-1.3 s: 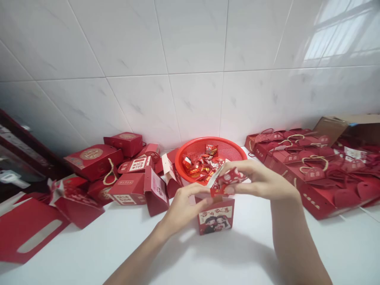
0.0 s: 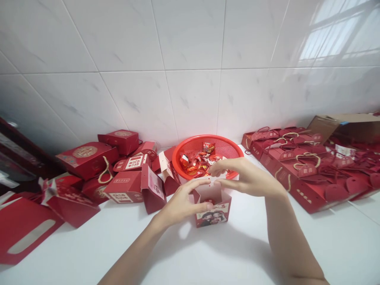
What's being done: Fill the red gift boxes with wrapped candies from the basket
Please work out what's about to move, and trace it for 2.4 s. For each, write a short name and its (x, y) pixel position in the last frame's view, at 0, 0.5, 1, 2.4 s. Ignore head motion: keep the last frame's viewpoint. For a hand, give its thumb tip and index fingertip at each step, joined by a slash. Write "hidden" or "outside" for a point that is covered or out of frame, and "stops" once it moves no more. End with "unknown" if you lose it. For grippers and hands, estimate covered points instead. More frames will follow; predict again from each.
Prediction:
red gift box with wedding couple picture: (212, 206) (217, 211) (225, 218) (238, 210)
left hand: (214, 205)/(213, 181) (213, 197)/(214, 175) (219, 192)/(216, 183) (221, 214)/(216, 218)
right hand: (215, 182)/(210, 179) (237, 195)/(228, 166) (237, 198)/(228, 186) (251, 193)/(246, 192)

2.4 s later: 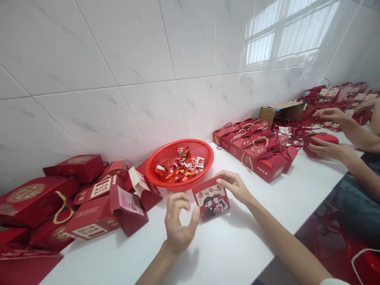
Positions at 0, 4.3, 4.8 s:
red gift box with wedding couple picture: (211, 199) (289, 166) (289, 166)
left hand: (195, 207)/(190, 212) (111, 212)/(105, 196) (109, 211)/(110, 193)
right hand: (216, 181)/(215, 182) (208, 208)/(210, 216) (207, 210)/(208, 217)

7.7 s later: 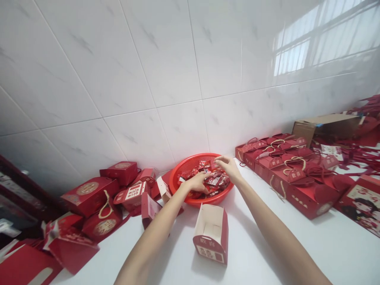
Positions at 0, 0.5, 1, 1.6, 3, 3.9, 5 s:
handful of candies with red and yellow packet: hidden (202, 181) (199, 178) (199, 170) (214, 166) (217, 161) (208, 167)
left hand: (206, 194)/(213, 175) (202, 173)/(205, 167) (196, 169)/(189, 159) (197, 164)/(198, 159) (210, 197)/(211, 181) (202, 169)/(205, 168) (202, 169)/(208, 168)
right hand: (215, 161)/(215, 161) (208, 172)/(207, 172) (213, 166)/(217, 163) (204, 171)/(205, 173) (216, 161)/(217, 160) (216, 161)/(218, 157) (208, 175)/(208, 162)

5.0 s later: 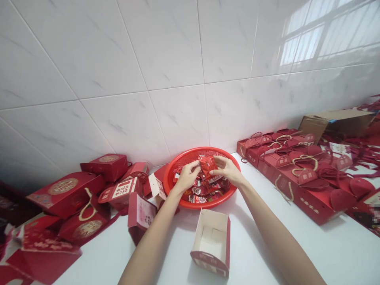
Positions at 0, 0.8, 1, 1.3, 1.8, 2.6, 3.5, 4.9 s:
handful of candies with red and yellow packet: (208, 165) (219, 159) (218, 158) (215, 164) (220, 160) (216, 162) (213, 165) (216, 163)
left hand: (202, 166)/(208, 165) (199, 163)/(200, 157) (203, 168)/(204, 159) (207, 174)/(209, 166) (215, 199)/(220, 196) (208, 165)/(209, 161) (204, 164)/(206, 159) (207, 170)/(210, 166)
right hand: (209, 174)/(209, 158) (214, 162)/(218, 156) (215, 163)/(217, 155) (211, 167)/(212, 160) (214, 163)/(215, 157) (212, 164)/(215, 159) (210, 166)/(213, 160) (215, 163)/(216, 156)

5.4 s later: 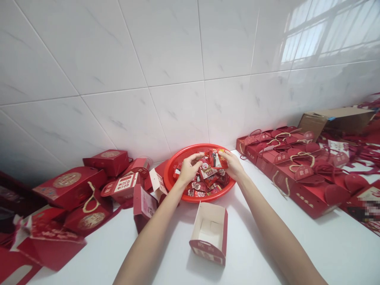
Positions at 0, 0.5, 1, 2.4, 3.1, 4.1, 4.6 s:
handful of candies with red and yellow packet: (218, 159) (218, 157) (224, 156) (225, 154) (225, 154) (206, 163) (208, 201)
left hand: (202, 161)/(206, 156) (204, 163)/(208, 162) (204, 179)/(206, 163) (195, 168)/(198, 171) (206, 174)/(209, 175) (202, 172)/(201, 166) (189, 212)/(198, 212)
right hand: (216, 152)/(216, 152) (216, 154)/(217, 152) (221, 151)/(223, 151) (221, 155)/(223, 152) (220, 155)/(223, 152) (207, 166)/(206, 156) (216, 211)/(211, 208)

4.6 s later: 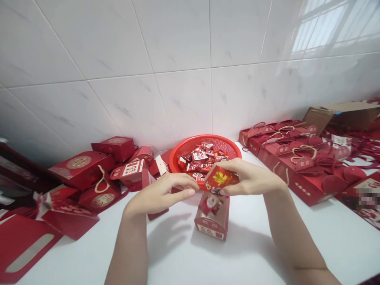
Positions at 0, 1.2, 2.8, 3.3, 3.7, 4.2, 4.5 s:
small red gift box with arched lid and cream interior: (213, 215) (213, 215) (223, 228) (223, 228) (224, 229) (227, 227) (225, 225)
handful of candies with red and yellow packet: (215, 180) (214, 199) (221, 232) (221, 232) (221, 232) hidden hidden
left hand: (195, 191)/(203, 193) (195, 196)/(203, 204) (207, 209)/(219, 199) unknown
right hand: (221, 191)/(217, 188) (218, 203)/(213, 202) (233, 218)/(232, 221) (236, 215)/(239, 220) (236, 218)/(237, 216) (233, 212)/(227, 194) (234, 213)/(227, 204)

